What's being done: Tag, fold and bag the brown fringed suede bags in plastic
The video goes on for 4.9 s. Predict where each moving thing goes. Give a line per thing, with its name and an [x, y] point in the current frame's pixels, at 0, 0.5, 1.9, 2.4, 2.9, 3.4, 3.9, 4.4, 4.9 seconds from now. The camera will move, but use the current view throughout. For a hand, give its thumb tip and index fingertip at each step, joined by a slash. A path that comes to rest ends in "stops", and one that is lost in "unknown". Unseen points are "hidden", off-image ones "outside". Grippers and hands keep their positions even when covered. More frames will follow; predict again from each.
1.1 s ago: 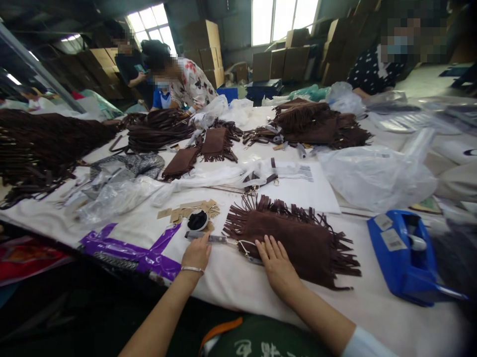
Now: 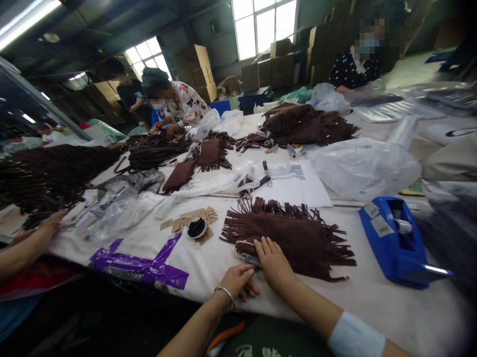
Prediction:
brown fringed suede bag: [288, 241] [287, 258] [287, 254] [286, 255] [277, 253] [284, 259] [290, 259] [283, 257] [278, 252]
left hand: [254, 268]/[256, 269] [235, 239]/[252, 237] [312, 294]/[332, 271] [306, 284]/[335, 270] [329, 298]/[345, 301] [236, 232]/[240, 239] [244, 220]/[247, 233] [246, 219]/[254, 228] [262, 210]/[272, 219]
right hand: [264, 260]/[256, 241] [282, 276]/[262, 259] [389, 314]/[358, 308] [368, 255]/[324, 240] [309, 248]/[302, 232] [360, 243]/[341, 237] [311, 218]/[303, 224] [301, 219]/[292, 224] [287, 206]/[281, 221]

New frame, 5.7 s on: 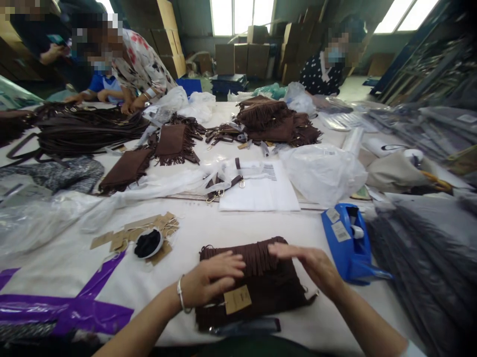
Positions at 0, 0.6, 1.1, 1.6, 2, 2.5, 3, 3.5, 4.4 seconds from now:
brown fringed suede bag: [251, 283] [252, 299] [253, 298] [246, 294] [246, 290] [252, 290] [238, 288] [231, 273] [252, 263]
left hand: [230, 278]/[242, 270] [216, 244]/[217, 242] [220, 259]/[222, 257] [199, 253]/[200, 259] [200, 254]/[199, 256] [206, 284]/[211, 281] [184, 284]/[188, 282] [152, 244]/[152, 241] [236, 192]/[236, 196]
right hand: [297, 254]/[275, 255] [275, 286]/[262, 266] [273, 291]/[260, 275] [218, 245]/[217, 243] [214, 248]/[215, 248] [217, 296]/[219, 292] [201, 294]/[189, 287] [212, 305]/[197, 296] [213, 273]/[204, 261]

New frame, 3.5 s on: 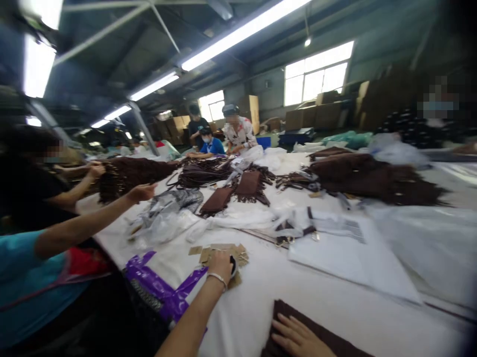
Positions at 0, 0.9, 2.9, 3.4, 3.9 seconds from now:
brown fringed suede bag: [309, 339] [342, 342] [288, 332] outside outside
clear plastic packaging bag: hidden [348, 247] [336, 286] [337, 331] outside
left hand: [234, 264]/[234, 262] [312, 241]/[311, 246] [275, 292]/[282, 303] unknown
right hand: outside/[270, 341] [289, 324]/[279, 304] unknown

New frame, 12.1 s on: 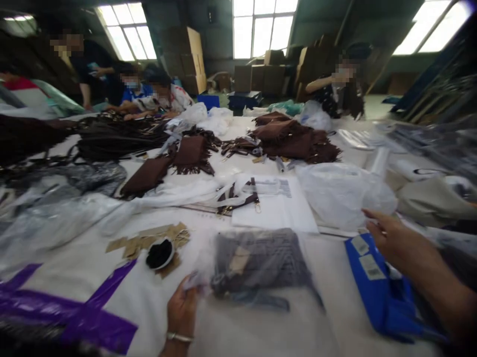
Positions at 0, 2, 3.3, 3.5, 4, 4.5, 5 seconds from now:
brown fringed suede bag: [259, 262] [261, 281] [260, 308] [263, 316] [255, 307] [257, 303] [256, 300]
clear plastic packaging bag: [257, 283] [261, 296] [257, 311] [261, 317] [254, 309] [257, 306] [256, 303]
left hand: [194, 283]/[196, 277] [186, 343]/[221, 326] [196, 314]/[192, 307] [205, 317]/[205, 298] [260, 308]/[255, 306] stops
right hand: [354, 222]/[352, 212] [287, 345]/[281, 322] [324, 343]/[319, 341] [320, 335]/[320, 340] [392, 345]/[378, 346] [448, 338]/[419, 324] [456, 337]/[449, 309]

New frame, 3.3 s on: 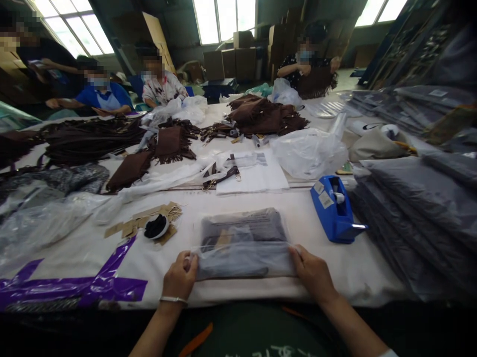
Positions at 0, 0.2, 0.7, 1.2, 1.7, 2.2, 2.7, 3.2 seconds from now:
left hand: [195, 258]/[192, 256] [200, 251]/[198, 239] [245, 243]/[241, 244] [246, 243]/[241, 243] [245, 242]/[241, 243] [242, 242]/[240, 244] [242, 244]/[240, 246] [238, 251]/[233, 244]
right hand: [292, 252]/[291, 256] [289, 249]/[292, 255] [334, 238]/[328, 245] [366, 224]/[354, 224] [368, 219]/[369, 207] [342, 242]/[355, 221] [262, 244]/[247, 221] [267, 229]/[262, 216]

